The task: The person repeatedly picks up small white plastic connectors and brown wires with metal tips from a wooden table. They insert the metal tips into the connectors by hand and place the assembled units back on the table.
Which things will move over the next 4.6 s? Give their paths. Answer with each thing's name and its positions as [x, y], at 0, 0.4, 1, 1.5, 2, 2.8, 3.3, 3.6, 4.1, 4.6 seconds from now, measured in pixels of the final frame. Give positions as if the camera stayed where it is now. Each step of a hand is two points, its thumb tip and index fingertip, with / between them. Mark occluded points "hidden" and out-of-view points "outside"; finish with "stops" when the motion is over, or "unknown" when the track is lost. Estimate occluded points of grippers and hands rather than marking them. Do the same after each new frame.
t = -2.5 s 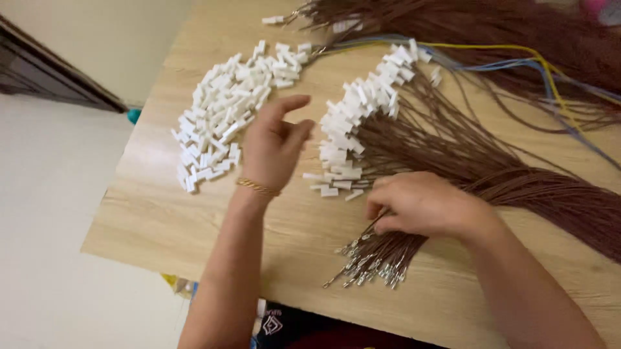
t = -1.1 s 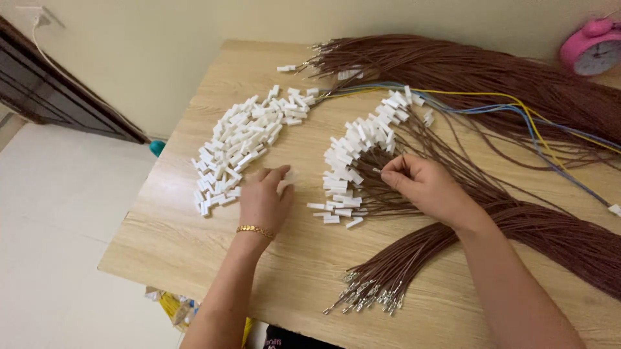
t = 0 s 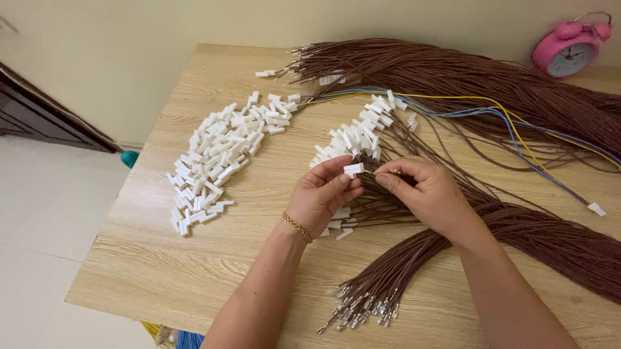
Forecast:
white plastic connector: hidden hidden hidden hidden hidden hidden hidden [324, 170] [355, 166] [350, 168]
brown wire with metal tip: hidden hidden hidden hidden hidden [405, 152] [387, 164] [380, 170] stops
left hand: [344, 177]/[349, 160] [345, 178]/[352, 162] [341, 173]/[344, 174] [346, 175]/[350, 161] [352, 177]/[355, 160] [244, 198]/[239, 179] [240, 196]/[237, 191] [311, 160]/[313, 157] [342, 165]/[349, 150] [342, 169]/[345, 154]
right hand: [381, 178]/[378, 174] [385, 178]/[385, 173] [386, 178]/[384, 177] [381, 187]/[385, 187] [377, 185]/[381, 186] [403, 159]/[403, 151] [387, 169]/[387, 164] [383, 176]/[383, 172] stops

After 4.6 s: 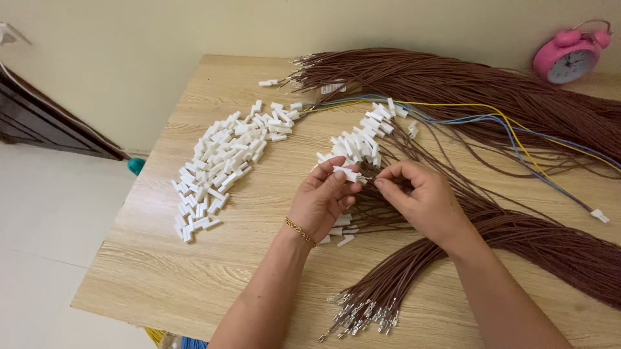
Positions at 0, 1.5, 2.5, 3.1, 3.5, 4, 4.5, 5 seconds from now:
brown wire with metal tip: [377, 179] [378, 181] [379, 180] [374, 186] [377, 182] [370, 190] [376, 181] [379, 181]
right hand: [380, 184]/[381, 181] [381, 185]/[382, 183] [382, 185]/[382, 183] [378, 190]/[379, 187] [379, 187]/[381, 183] [371, 193]/[374, 191] [381, 186]/[382, 183] [382, 185]/[384, 182]

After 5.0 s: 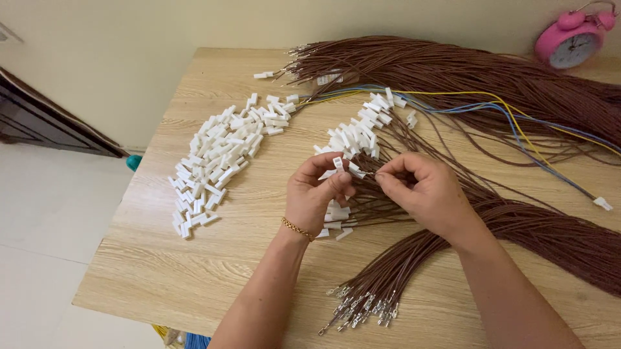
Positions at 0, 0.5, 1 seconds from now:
left hand: [345, 175]/[341, 160] [338, 169]/[343, 150] [338, 170]/[330, 142]

